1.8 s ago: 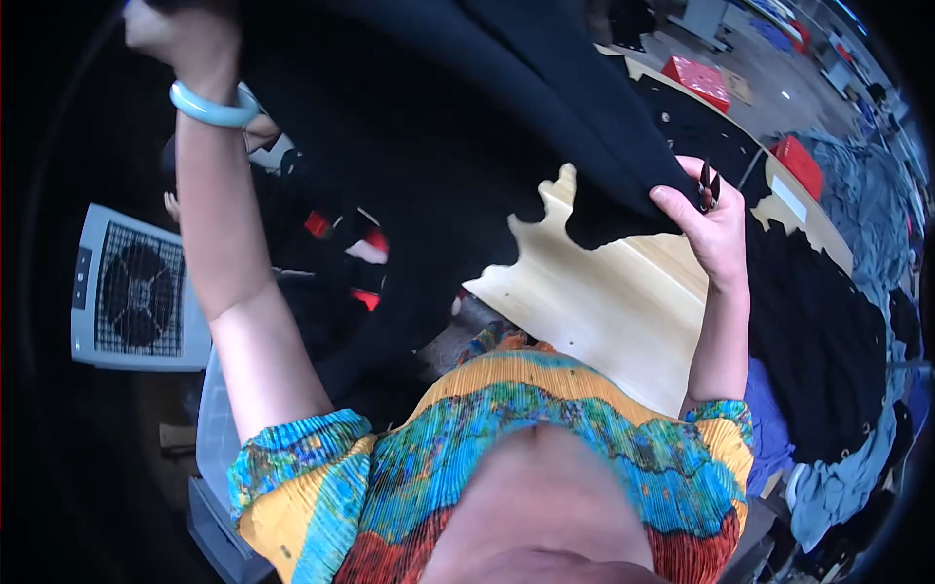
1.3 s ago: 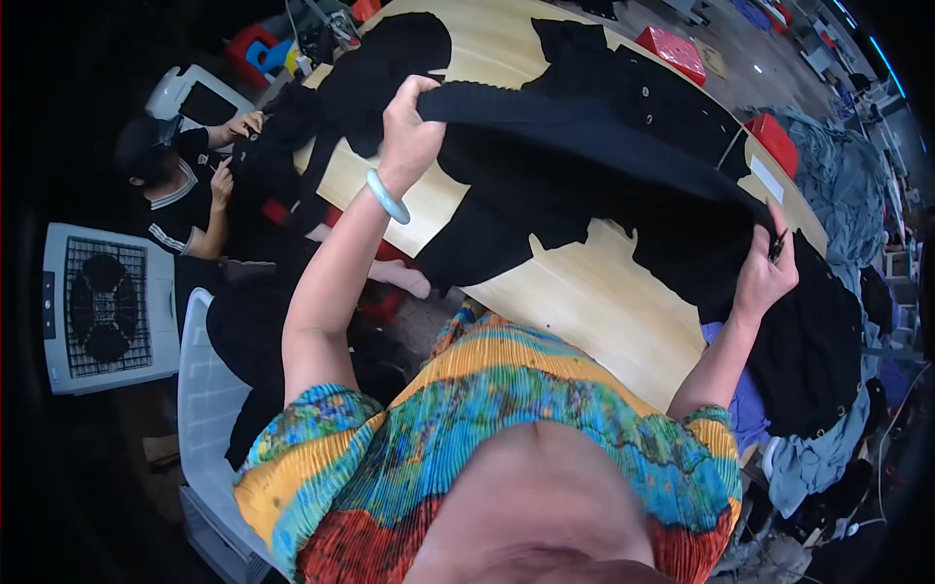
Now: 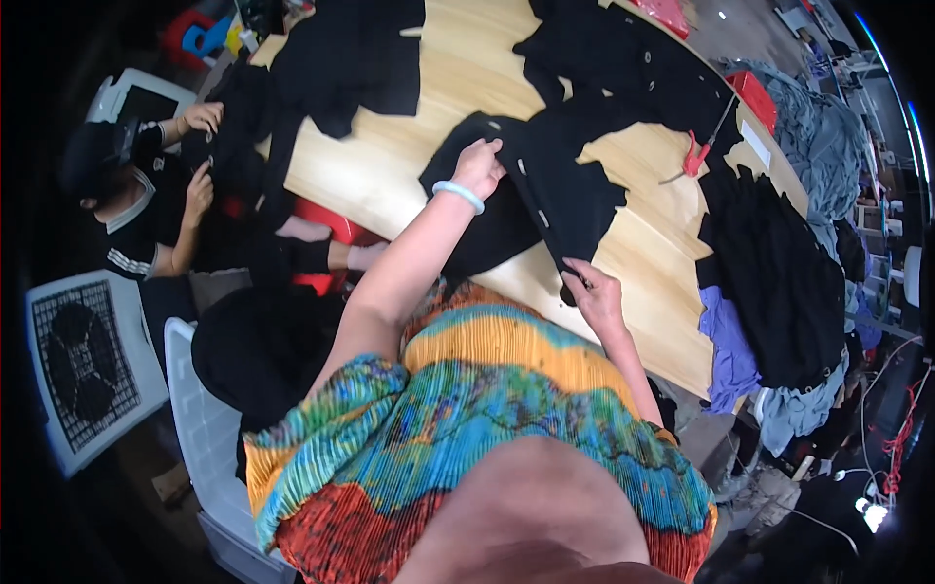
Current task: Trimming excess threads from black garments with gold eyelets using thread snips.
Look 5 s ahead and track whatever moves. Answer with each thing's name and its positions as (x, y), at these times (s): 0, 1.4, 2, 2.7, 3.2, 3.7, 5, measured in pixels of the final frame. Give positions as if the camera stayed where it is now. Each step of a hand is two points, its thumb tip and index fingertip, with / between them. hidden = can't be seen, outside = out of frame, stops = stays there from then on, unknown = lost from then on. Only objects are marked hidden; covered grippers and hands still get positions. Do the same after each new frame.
black knit cardigan with buttons: (535, 197) (521, 253) (531, 264) (557, 213) (577, 196) (544, 218) (608, 211)
metal thread snips: (579, 277) (587, 209) (573, 233) (580, 269) (583, 251) (612, 166) (683, 210)
left hand: (500, 138)/(504, 134) (488, 167)/(519, 173) (479, 194)/(521, 172) (473, 210)/(517, 153) (499, 222)/(528, 172) (471, 176)/(506, 130) (550, 140)/(588, 133)
right hand: (567, 275)/(567, 260) (528, 208)/(536, 160) (545, 201)/(543, 188) (561, 280)/(580, 243) (558, 258)/(575, 227) (590, 196)/(610, 164) (626, 199)/(652, 152)

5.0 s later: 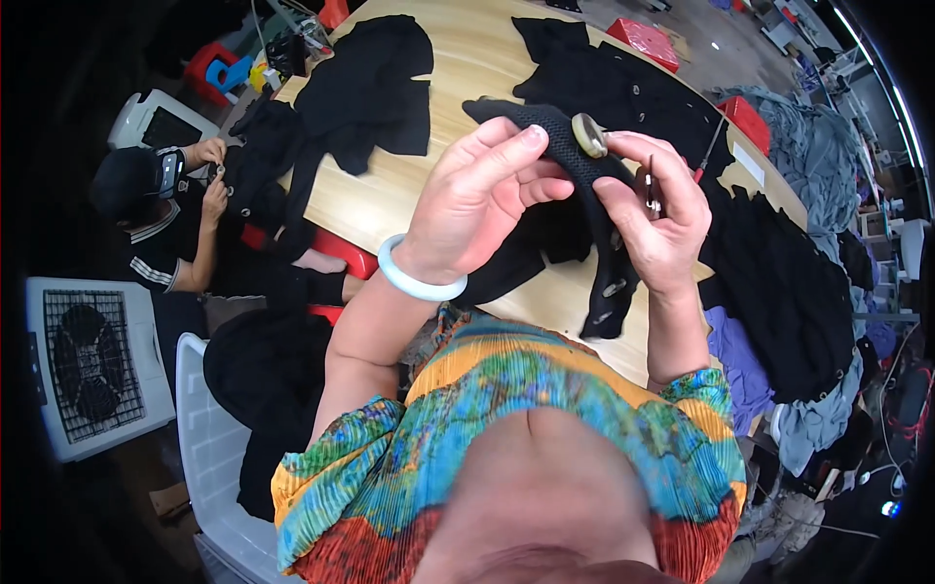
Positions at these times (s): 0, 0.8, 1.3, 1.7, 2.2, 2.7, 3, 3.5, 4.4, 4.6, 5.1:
black knit cardigan with buttons: (581, 190) (640, 163) (616, 174) (588, 179) (554, 175) (567, 249) (557, 260) (533, 264) (532, 225) (534, 224) (532, 216)
metal thread snips: (650, 187) (727, 177) (689, 178) (676, 190) (623, 208) (614, 214) (625, 190) (588, 215) (584, 252) (584, 256) (578, 251)
left hand: (525, 130)/(555, 125) (591, 109)/(622, 111) (562, 164)/(572, 149) (576, 186)/(602, 230) (579, 186)/(601, 190) (566, 202)/(584, 192) (561, 229)/(574, 228) (529, 235)/(531, 239) (520, 277)/(523, 249) (521, 276)/(524, 248) (525, 268)/(530, 245)
right hand: (600, 185)/(615, 140) (658, 165)/(684, 115) (651, 172)/(651, 136) (636, 180)/(646, 148) (594, 211)/(615, 190) (579, 216)/(591, 204) (590, 206)/(584, 190) (557, 240)/(554, 231) (575, 272)/(580, 240) (573, 277)/(577, 245) (568, 268)/(570, 240)

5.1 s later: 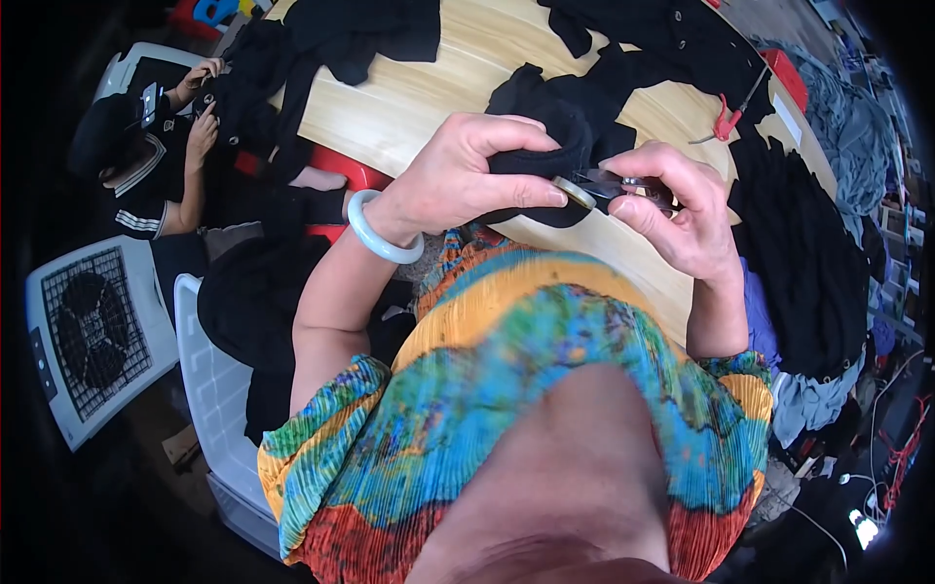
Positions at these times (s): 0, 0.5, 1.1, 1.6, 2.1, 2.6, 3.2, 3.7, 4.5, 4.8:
black knit cardigan with buttons: (570, 134) (568, 129) (567, 123) (562, 124) (561, 137) (549, 164) (585, 131) (598, 140) (597, 177) (598, 147)
metal thread snips: (624, 185) (621, 180) (620, 162) (607, 180) (640, 128) (631, 134) (690, 90) (665, 78) (632, 153) (678, 148)
right hand: (609, 205)/(615, 170) (601, 198)/(604, 168) (600, 179)/(599, 156) (591, 194)/(591, 165) (637, 153)/(633, 125) (591, 156)/(596, 107) (661, 91)/(659, 64) (632, 81)/(636, 55) (635, 142)/(629, 123) (664, 163)/(678, 133)

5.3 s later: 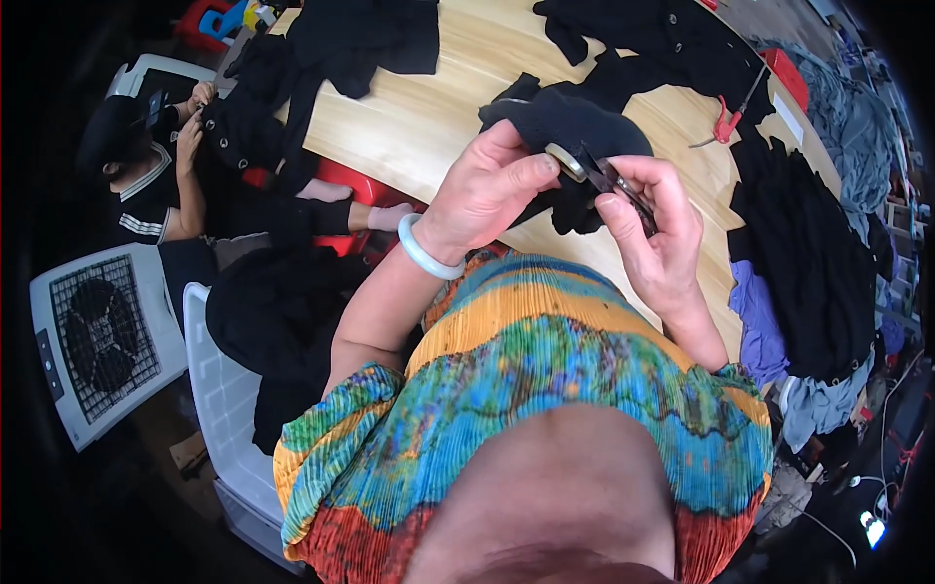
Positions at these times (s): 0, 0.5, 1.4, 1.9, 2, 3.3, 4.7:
black knit cardigan with buttons: (577, 131) (571, 158) (564, 147) (559, 143) (557, 142) (559, 135) (565, 136)
metal thread snips: (617, 184) (629, 178) (594, 206) (619, 189) (623, 185) (600, 184) (595, 167)
left hand: (545, 159)/(565, 118) (531, 171)/(555, 127) (520, 176)/(549, 124) (521, 176)/(546, 125) (519, 174)/(545, 125) (521, 164)/(547, 121) (532, 162)/(553, 125)
right hand: (596, 199)/(614, 169) (606, 192)/(622, 174) (575, 223)/(603, 185) (600, 199)/(625, 176) (598, 197)/(623, 173) (584, 196)/(596, 167) (598, 186)/(596, 168)

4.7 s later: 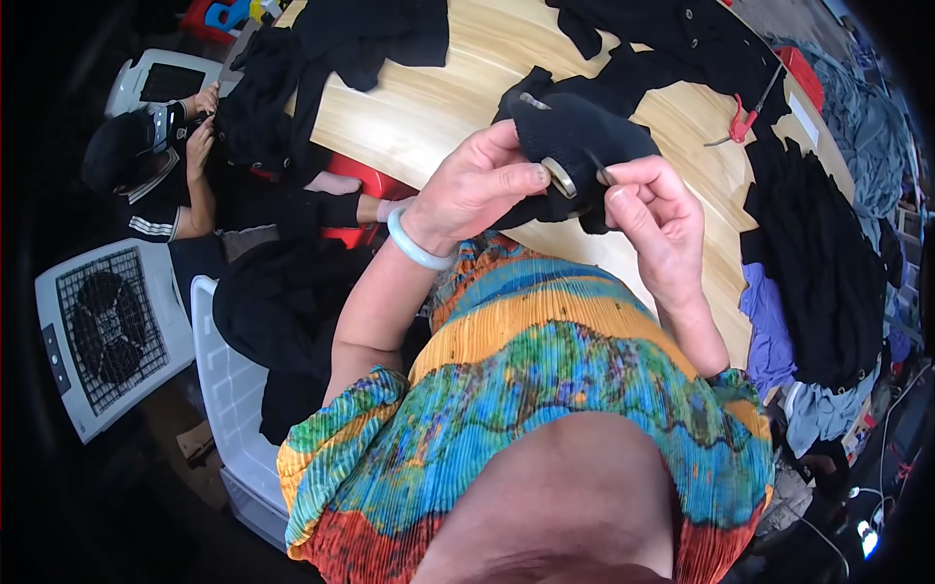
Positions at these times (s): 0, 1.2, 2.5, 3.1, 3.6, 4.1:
black knit cardigan with buttons: (577, 143) (560, 138) (569, 130) (572, 118) (572, 114) (575, 143)
metal thread snips: (608, 177) (612, 159) (610, 176) (597, 167) (599, 166) (633, 144)
left hand: (542, 170)/(565, 130) (548, 165)/(573, 127) (521, 133)/(552, 90) (533, 138)/(554, 93) (536, 135)/(556, 91) (530, 116)/(560, 83)
right hand: (610, 197)/(609, 178) (583, 169)/(600, 118) (590, 189)/(608, 159) (576, 183)/(593, 157) (573, 171)/(590, 149) (599, 155)/(630, 108)

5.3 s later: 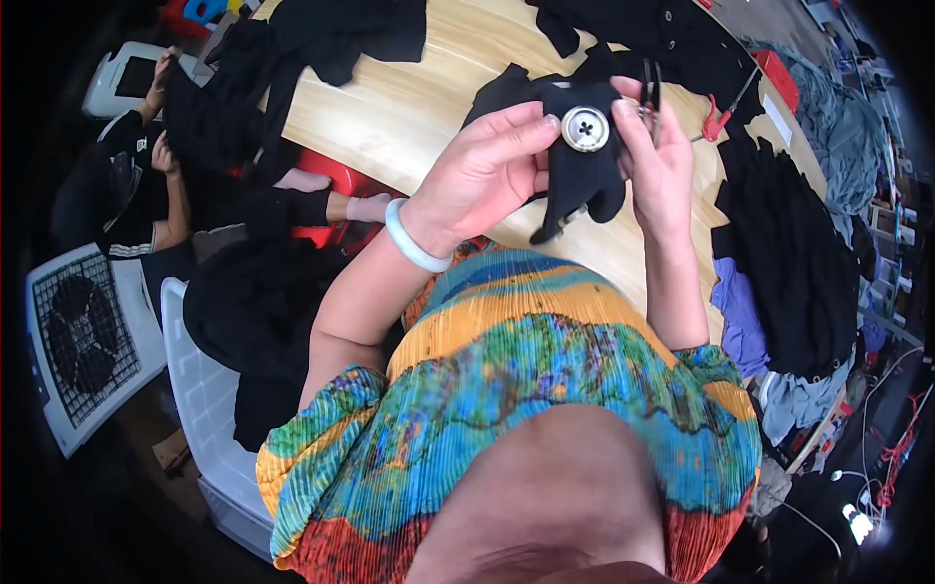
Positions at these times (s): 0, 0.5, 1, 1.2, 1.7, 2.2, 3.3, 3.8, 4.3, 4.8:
black knit cardigan with buttons: (581, 164) (603, 150) (686, 149) (687, 138) (628, 152) (593, 115) (544, 100) (564, 136) stops
metal thread snips: (650, 99) (687, 167) (775, 167) (773, 160) (695, 105) (690, 135) (661, 137) (678, 157) (624, 183) (640, 181)
left hand: (541, 116)/(581, 104) (576, 109)/(613, 98) (664, 96)/(689, 113) (657, 88)/(684, 105) (625, 96)/(640, 117) (605, 150)/(604, 126) (579, 157)/(587, 139) (573, 190)/(583, 160) (559, 187)/(572, 150) (556, 179)/(568, 147)
right hand: (619, 105)/(619, 89) (628, 154)/(655, 119) (727, 135)/(730, 122) (731, 129)/(728, 111) (671, 120)/(651, 64) (634, 127)/(653, 109) (625, 151)/(632, 145) (645, 172)/(666, 128) (615, 211)/(632, 171) (620, 196)/(639, 166)

